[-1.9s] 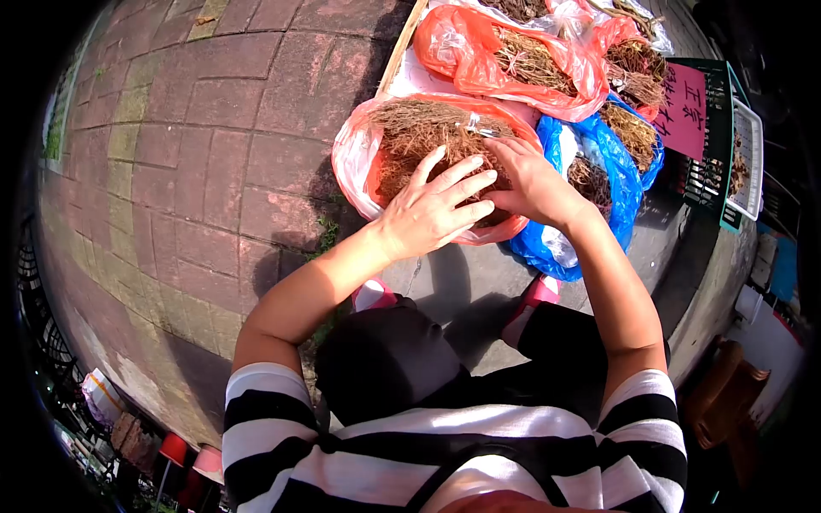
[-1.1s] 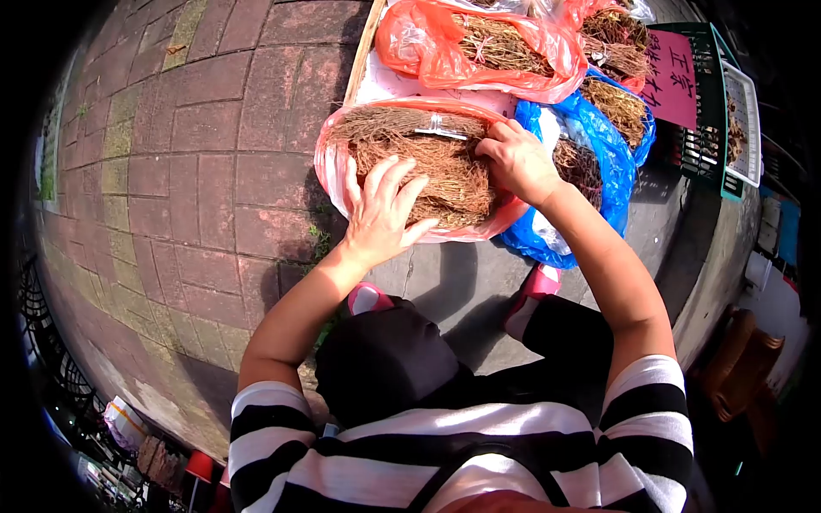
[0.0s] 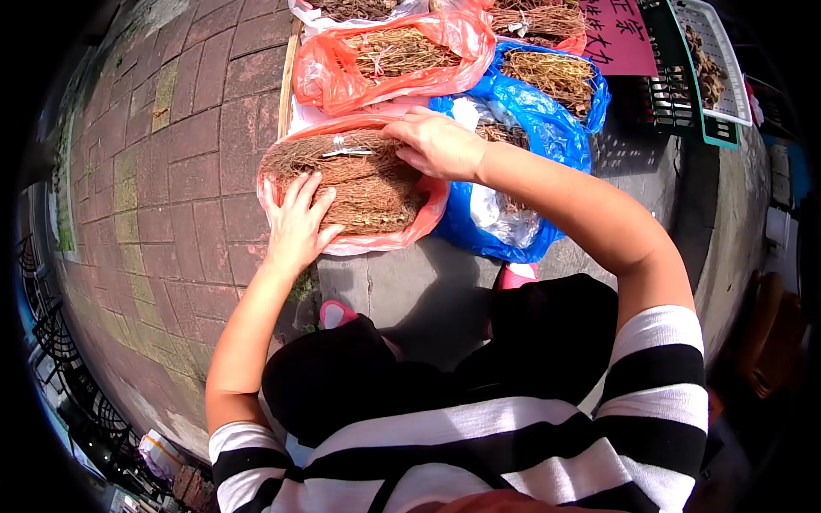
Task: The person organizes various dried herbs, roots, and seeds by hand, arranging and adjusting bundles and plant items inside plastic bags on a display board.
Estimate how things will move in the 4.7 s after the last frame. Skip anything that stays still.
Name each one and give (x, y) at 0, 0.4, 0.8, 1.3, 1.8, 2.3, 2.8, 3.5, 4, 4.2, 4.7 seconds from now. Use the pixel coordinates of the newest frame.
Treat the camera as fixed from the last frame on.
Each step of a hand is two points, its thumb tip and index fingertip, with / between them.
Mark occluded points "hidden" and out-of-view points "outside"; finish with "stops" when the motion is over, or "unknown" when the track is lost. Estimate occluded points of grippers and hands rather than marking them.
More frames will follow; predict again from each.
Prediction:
large blue plastic bag: (511, 173) (511, 173) (536, 171) (530, 175) (554, 172) (592, 189) stops
brown stick bundle with red tie: (505, 147) (505, 147) (505, 147) (505, 147) (527, 178) (601, 148) (520, 172) (525, 159) (553, 163) (553, 163) (557, 141)
pale root bundle: hidden hidden hidden hidden hidden hidden (555, 218) (549, 202) (574, 213) stops
left hand: (335, 229)/(331, 191) (481, 206)/(494, 181) (480, 142)/(485, 105) (402, 107)/(406, 104) (482, 206)/(474, 196) (536, 218)/(518, 188) (499, 223)/(504, 201) (522, 263)/(524, 249) (535, 248)/(542, 234) (529, 230)/(540, 200) (534, 243)/(546, 231)
right hand: (403, 155)/(387, 138) (587, 181)/(582, 154) (584, 158)/(604, 140) (605, 156)/(599, 150) (556, 198)/(581, 162) (630, 184)/(631, 148) (557, 191)/(555, 143) (557, 177)/(554, 133) (582, 229)/(585, 225) (565, 188)/(563, 182) (571, 182)/(572, 157)

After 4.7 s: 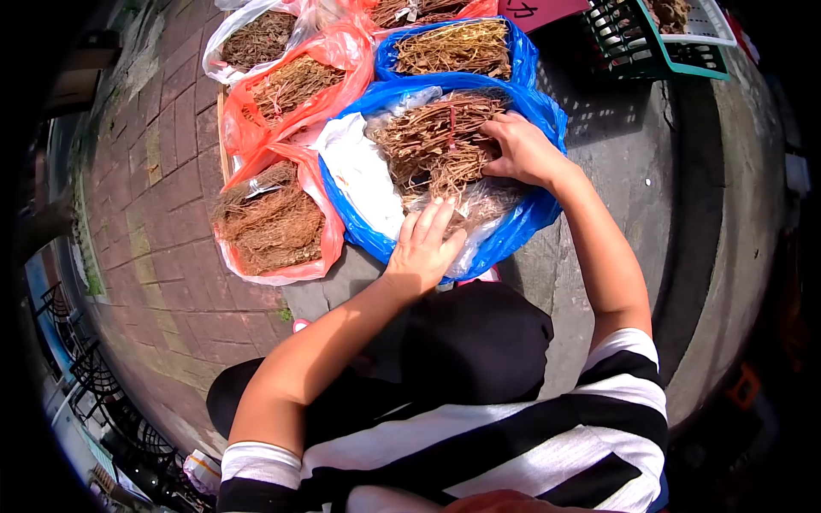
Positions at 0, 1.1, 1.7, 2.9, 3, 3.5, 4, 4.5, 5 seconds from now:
large blue plastic bag: (440, 180) (440, 180) (440, 180) (442, 191) (442, 188) (444, 181) (450, 181) (457, 182) (465, 188)
brown stick bundle with red tie: (443, 126) (433, 86) (433, 86) (451, 124) (458, 133) (458, 141) (446, 201) (440, 206) (447, 190)
pale root bundle: (462, 205) (452, 206) (448, 221) (459, 217) stops
tangled brown root bundle with orange tie: (452, 169) (448, 139) (449, 162) (467, 182) stops
wiry root bundle with clear wrap: hidden hidden hidden hidden hidden hidden (451, 156) (471, 141) (495, 164)
left hand: (452, 246)/(463, 232) (435, 232)/(437, 222) (431, 265)/(440, 251) (438, 150)/(445, 101) (438, 153)/(444, 121) (448, 168)/(458, 123) (409, 209)/(441, 184) (399, 218)/(426, 192) (401, 203)/(411, 168)
right hand: (489, 167)/(485, 137) (491, 150)/(492, 125) (491, 200)/(497, 179) (510, 127)/(498, 112) (518, 120)/(505, 97) (525, 118)/(511, 101) (482, 152)/(470, 139) (507, 145)/(498, 117) (522, 180)/(483, 145)

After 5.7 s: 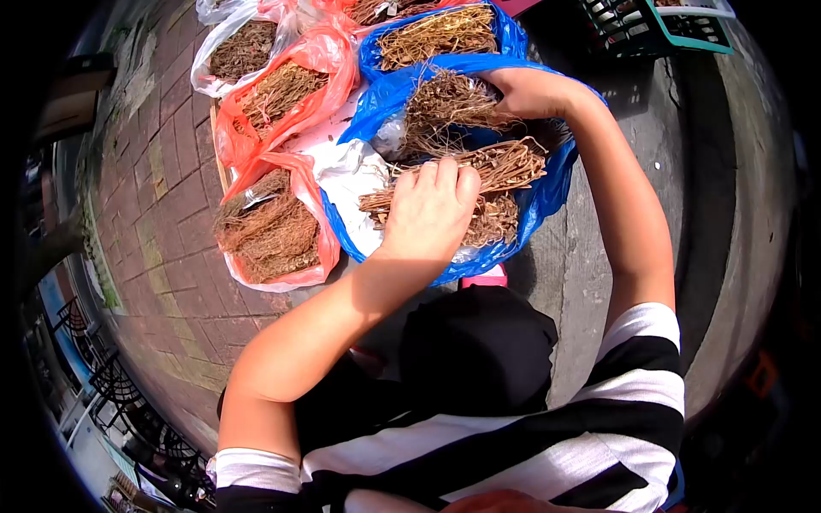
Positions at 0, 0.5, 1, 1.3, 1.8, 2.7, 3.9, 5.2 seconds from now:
large blue plastic bag: (449, 173) (437, 178) (441, 178) (413, 177) (413, 177) (413, 177) (419, 156) (425, 165)
brown stick bundle with red tie: (462, 176) (461, 177) (439, 191) (439, 191) (439, 191) (411, 144) (414, 135) (414, 135)
wiry root bundle with clear wrap: (452, 105) (438, 123) (451, 130) (442, 153) (427, 155) (436, 115) (467, 103) (467, 103)
small clear bag of seeds: hidden hidden (412, 132) (407, 129) (344, 123) (378, 125) (361, 113) (353, 124)
left hand: (451, 206)/(461, 176) (479, 198)/(483, 168) (400, 142)/(409, 117) (398, 138)/(394, 119) (299, 108)/(304, 95) (351, 131)/(353, 117) (429, 238)/(446, 216) (329, 135)/(331, 129)
right hand: (491, 117)/(465, 81) (487, 130)/(447, 87) (499, 142)/(475, 97) (480, 163)/(457, 123) (465, 157)/(435, 123) (443, 126)/(443, 95) (512, 165)/(519, 137) (426, 124)/(429, 111)

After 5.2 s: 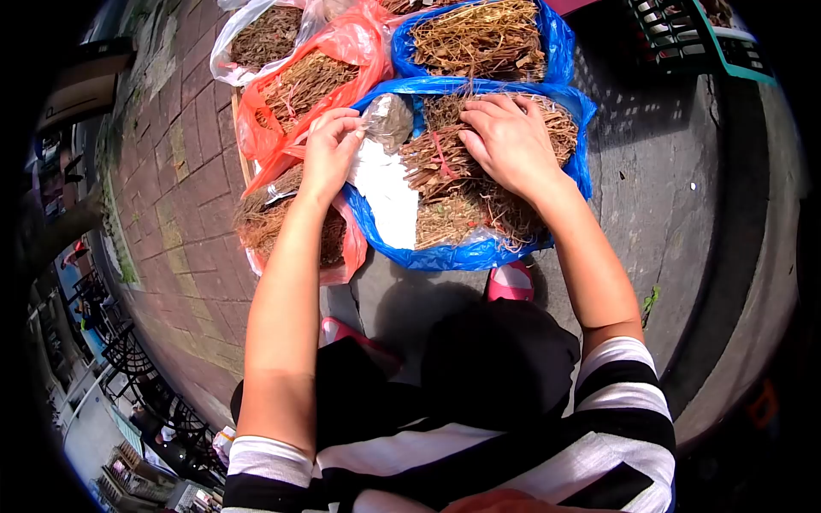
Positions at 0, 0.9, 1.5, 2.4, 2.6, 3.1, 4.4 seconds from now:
small clear bag of seeds: (385, 122) (387, 124) (405, 120) hidden hidden (415, 141) (415, 141)
golden-brown vine bundle with dry leaves: (477, 41) (477, 41) (477, 41) (466, 8) outside outside (337, 55)
yellow-green stem bundle: hidden hidden hidden hidden hidden (492, 37) (380, 127)
small banded dark twig bundle: hidden hidden hidden hidden hidden (479, 65) (522, 11)
left hand: (359, 134)/(361, 127) (359, 134)/(359, 132) (388, 131)/(383, 125) (472, 139)/(457, 129) (472, 111)/(485, 76) (432, 75)/(426, 67) (309, 108)/(327, 84)
right hand: (467, 133)/(470, 117) (465, 136)/(468, 119) (439, 131)/(433, 113) outside outside outside (565, 26)/(564, 4)

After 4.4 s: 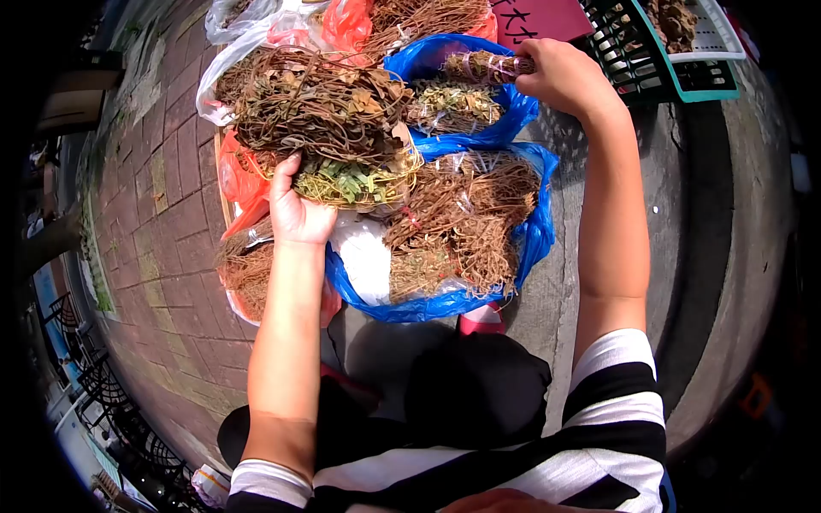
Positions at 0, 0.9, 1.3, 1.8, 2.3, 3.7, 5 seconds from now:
golden-brown vine bundle with dry leaves: (318, 109) (451, 89) hidden hidden hidden hidden hidden
yellow-green stem bundle: (357, 180) (459, 71) (445, 107) (437, 80) (428, 88) (432, 96) (432, 96)
small blue plastic bag: (459, 95) (459, 95) (444, 95) (444, 86) (440, 90) (441, 93) (426, 98)
left hand: (292, 160)/(309, 136) (421, 104)/(441, 98) (380, 133)/(371, 94) (374, 87)/(370, 79) (356, 86)/(351, 85) (413, 131)/(401, 87) (342, 215)/(328, 169)
right hand: (527, 78)/(527, 55) (511, 98)/(501, 52) (500, 95)/(475, 67) (476, 67)/(463, 36) (458, 63)/(458, 48) outside (318, 56)/(326, 35)

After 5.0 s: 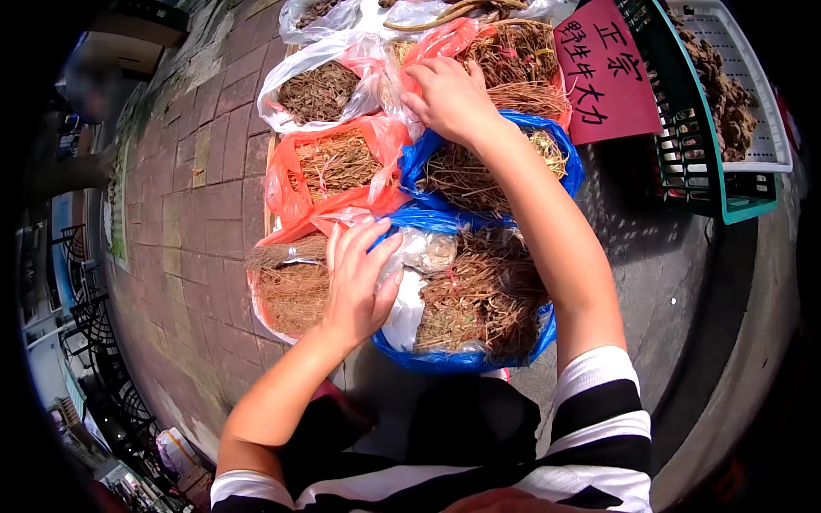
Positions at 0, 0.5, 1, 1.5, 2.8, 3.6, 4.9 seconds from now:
red plastic bag: (336, 169) (329, 169) (337, 167) (320, 183) (312, 180) (313, 191) (287, 215)
straw-colored herb bundle: (337, 164) (316, 168) (322, 165) (299, 190) (269, 209) (322, 203) (289, 226)
dark green leafy herb bundle: hidden hidden hidden hidden (278, 183) (303, 178) (281, 194)
left hand: (394, 275)/(391, 232) (298, 200)/(287, 202) (271, 178)/(256, 172) (257, 173)/(261, 167) (239, 217)/(228, 203) (293, 224)/(296, 202) (298, 305)/(292, 272)
right hand: (398, 102)/(408, 78) (335, 206)/(336, 203) (315, 179)/(310, 160) (329, 203)/(310, 169) (311, 219)/(285, 197) (351, 133)/(354, 121) (331, 271)/(322, 254)

